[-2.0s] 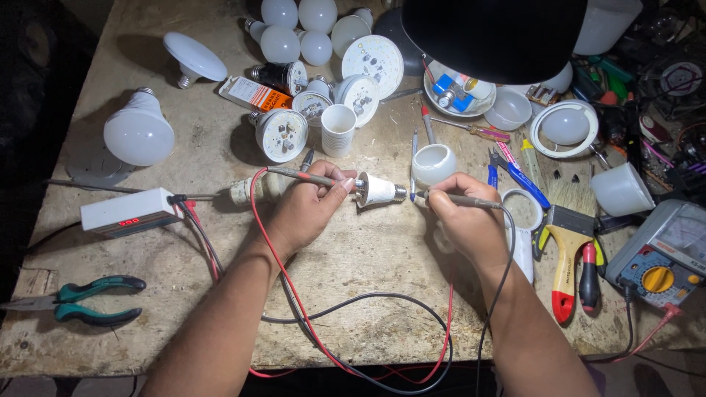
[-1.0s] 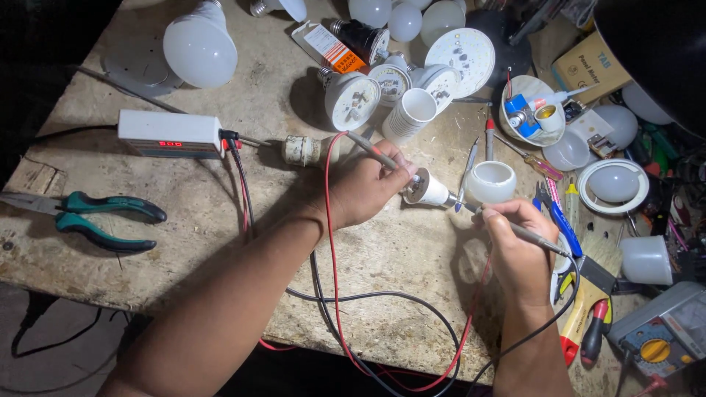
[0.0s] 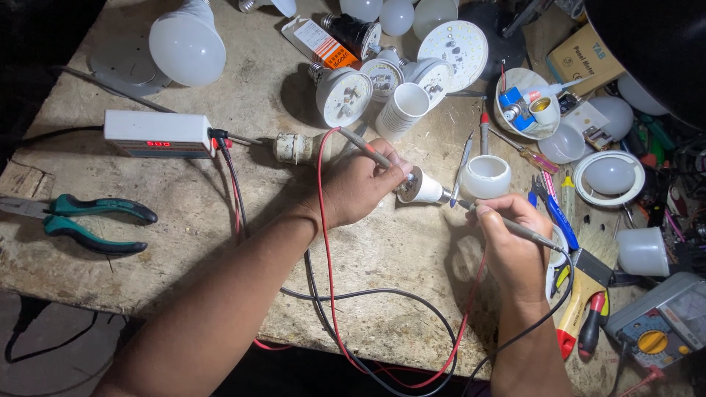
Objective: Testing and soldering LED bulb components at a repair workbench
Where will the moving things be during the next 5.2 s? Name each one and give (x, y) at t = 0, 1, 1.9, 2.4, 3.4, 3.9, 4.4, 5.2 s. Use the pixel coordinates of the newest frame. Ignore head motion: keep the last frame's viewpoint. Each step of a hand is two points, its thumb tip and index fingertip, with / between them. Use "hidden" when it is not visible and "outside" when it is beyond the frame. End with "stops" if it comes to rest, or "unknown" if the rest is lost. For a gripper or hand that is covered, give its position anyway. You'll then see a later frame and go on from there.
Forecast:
small white LED bulb body without dome: (422, 187) (422, 187) (422, 187) (422, 187) (422, 187) (434, 151) (524, 159) (451, 169)
white plastic cylinder cup: (403, 110) (403, 110) (403, 110) (403, 110) (403, 110) (402, 110) (438, 155) (434, 189)
worn dark multimeter probe with black lead: (512, 225) (510, 224) (510, 224) (510, 225) hidden hidden hidden (527, 230)
small frosted bulb dome: (485, 178) (485, 178) (485, 178) (485, 178) (485, 178) (485, 178) (494, 181) (510, 188)
left hand: (401, 167)/(393, 171) (401, 167)/(394, 172) (399, 167)/(393, 170) (400, 168)/(393, 171) (383, 145)/(402, 135) (407, 132)/(398, 63) (442, 167)/(448, 101) (479, 217)/(451, 106)
right hand: (484, 209)/(479, 205) (479, 208)/(474, 203) (479, 207)/(474, 203) (478, 208)/(472, 202) (454, 205)/(470, 169) (435, 171)/(456, 130) (511, 174)/(572, 142) (535, 189)/(604, 141)

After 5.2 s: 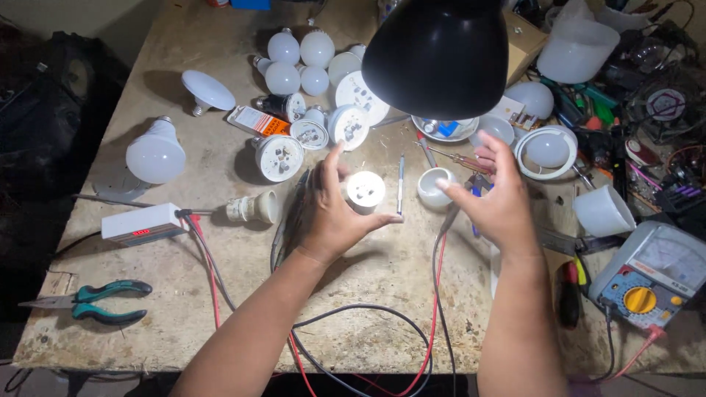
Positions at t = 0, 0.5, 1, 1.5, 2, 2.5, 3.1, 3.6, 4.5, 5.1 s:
worn gray-brown multimeter probe with red lead: hidden (306, 234) (299, 218) (327, 237) (451, 168) (455, 170) (453, 188) (450, 182) (410, 208) (392, 204)
light gray test probe with black tip: hidden (297, 205) (297, 205) (297, 205) (302, 199) (303, 230) (266, 218) (275, 168) (312, 198) (326, 199)
small frosted bulb dome: (437, 189) (449, 165) (468, 166) stops
left hand: (398, 222)/(340, 142) (227, 172)/(229, 144) (302, 246)/(291, 242) (318, 263)/(319, 263) (286, 222)/(289, 226) (294, 253)/(294, 224) (284, 224)/(270, 206) (287, 160)/(276, 144) (325, 189)/(330, 184) (316, 189)/(328, 178)
right hand: (439, 185)/(482, 130) (437, 194)/(458, 138) (452, 168)/(467, 147) (358, 254)/(334, 244) (486, 178)/(477, 176) (471, 169)/(456, 157) (438, 172)/(428, 155) (431, 171)/(427, 154) (414, 202)/(399, 182) (470, 113)/(473, 93)

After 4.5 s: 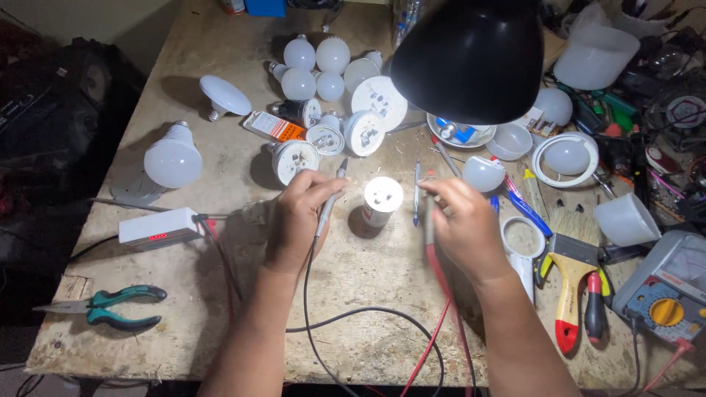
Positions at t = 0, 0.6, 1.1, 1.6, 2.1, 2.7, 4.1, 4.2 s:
worn gray-brown multimeter probe with red lead: (429, 212) (406, 210) stops
light gray test probe with black tip: (330, 201) (342, 203) (356, 188) hidden hidden hidden hidden hidden
small glue bottle with long nozzle: (479, 106) (479, 106) (479, 106) (479, 106) (479, 106) (479, 106) (474, 91) (473, 90)
blue packet with metal bulb cap: (452, 130) hidden hidden (441, 117) (460, 82) (518, 57) hidden hidden
left hand: (342, 193)/(348, 188) (333, 192)/(345, 181) (341, 184)/(349, 175) (329, 182)/(336, 190) (331, 184)/(337, 188) (453, 161)/(441, 163) (425, 113)/(418, 109) (423, 114)/(416, 111)
right hand: (432, 206)/(417, 186) (489, 116)/(492, 96) (446, 114)/(444, 109) (435, 127)/(440, 121) (456, 102)/(460, 90) (505, 72)/(507, 67) (448, 106)/(442, 88) (462, 104)/(457, 89)

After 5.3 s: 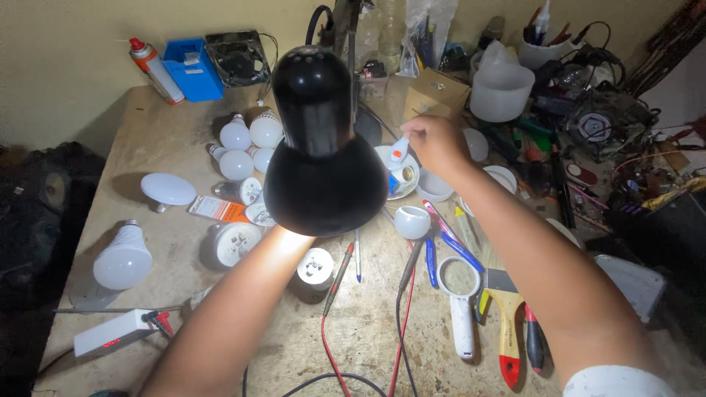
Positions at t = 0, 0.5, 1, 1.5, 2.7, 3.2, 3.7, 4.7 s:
worn gray-brown multimeter probe with red lead: (338, 278) (338, 278) (338, 278) (332, 285) (330, 295) hidden hidden (560, 304)
small glue bottle with long nozzle: (398, 152) hidden hidden hidden hidden hidden hidden (375, 180)
left hand: (351, 209)/(345, 210) (318, 274)/(309, 269) (317, 342)/(314, 342) (327, 311)/(318, 312) (319, 317)/(314, 311) unknown
right hand: (414, 134)/(403, 129) (428, 197)/(417, 182) (334, 326)/(329, 315) (385, 250)/(377, 249) (408, 233)/(403, 235) (462, 223)/(454, 223) (553, 264)/(535, 249) (562, 321)/(561, 318)

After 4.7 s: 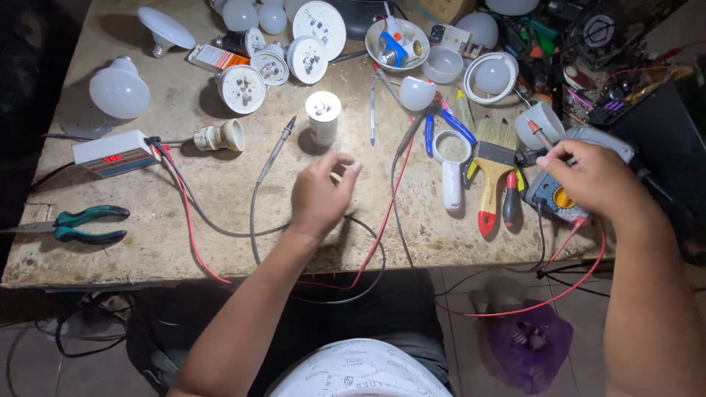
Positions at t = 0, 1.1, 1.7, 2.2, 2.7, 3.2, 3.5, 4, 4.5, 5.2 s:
worn gray-brown multimeter probe with red lead: (548, 147) (488, 147) stops
light gray test probe with black tip: (276, 151) (276, 151) (276, 151) (276, 151) (276, 151) (276, 151) (276, 151) (276, 151) (276, 151) (286, 135)
light gray test probe with bright red tip: (388, 85) (386, 90) (364, 156) (349, 195) (347, 200) (351, 204) (352, 204) (354, 203) (353, 203) (428, 116)
white and blue ballpoint pen: (372, 115) (372, 115) (367, 165) (384, 144) stops
left hand: (361, 170)/(355, 167) (363, 231)/(356, 234) (347, 336)/(345, 334) (347, 187)/(355, 186) (344, 206)/(347, 193) (351, 205)/(356, 193) (351, 205)/(357, 194) (351, 205)/(357, 194) (349, 206)/(354, 193) (301, 160)/(287, 147)
right hand: (546, 164)/(545, 164) (399, 220)/(396, 221) (383, 182)/(374, 184) (360, 233)/(355, 237) (394, 161)/(386, 165) (381, 161)/(375, 165) (380, 161)/(374, 164) (369, 169)/(366, 172) (361, 174)/(363, 177) (406, 104)/(393, 95)

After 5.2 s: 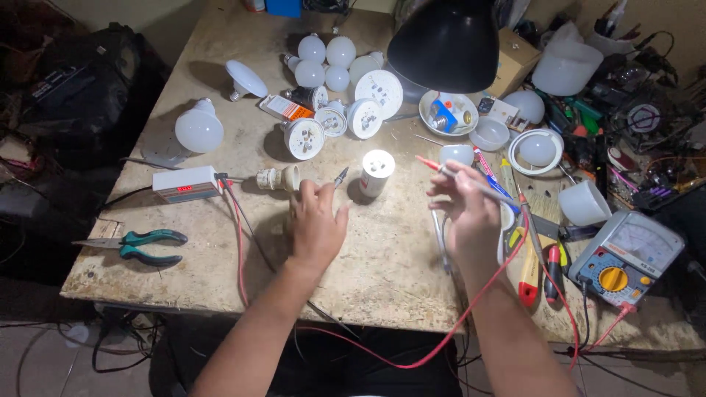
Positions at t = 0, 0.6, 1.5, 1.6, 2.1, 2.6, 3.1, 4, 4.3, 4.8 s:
white plastic cylinder cup: (373, 184) (373, 184) (373, 184) (373, 184) (368, 186) (367, 184) (369, 185) (367, 182) (367, 181) (364, 172)
light gray test probe with black tip: (334, 184) (329, 121) (326, 148) (326, 150) (327, 155) (332, 154) (334, 156) (334, 156) (335, 156) (326, 152)
light gray test probe with bright red tip: (469, 182) (446, 156) (440, 164) (437, 163) (434, 166) stops
left hand: (346, 210)/(335, 197) (327, 123)/(344, 112) (339, 145)/(340, 144) (339, 147)/(341, 147) (338, 150)/(341, 151) (350, 149)/(352, 154) (351, 151)/(353, 157) (350, 152)/(351, 158) (350, 153)/(351, 158) (342, 147)/(343, 150)
right hand: (458, 177)/(445, 166) (439, 151)/(432, 146) (420, 156)/(418, 158) (419, 156)/(418, 157) (415, 158)/(413, 159) (407, 163)/(407, 164) (408, 165)/(408, 165) (404, 164)/(404, 164) (404, 164)/(403, 164) (413, 160)/(414, 156)

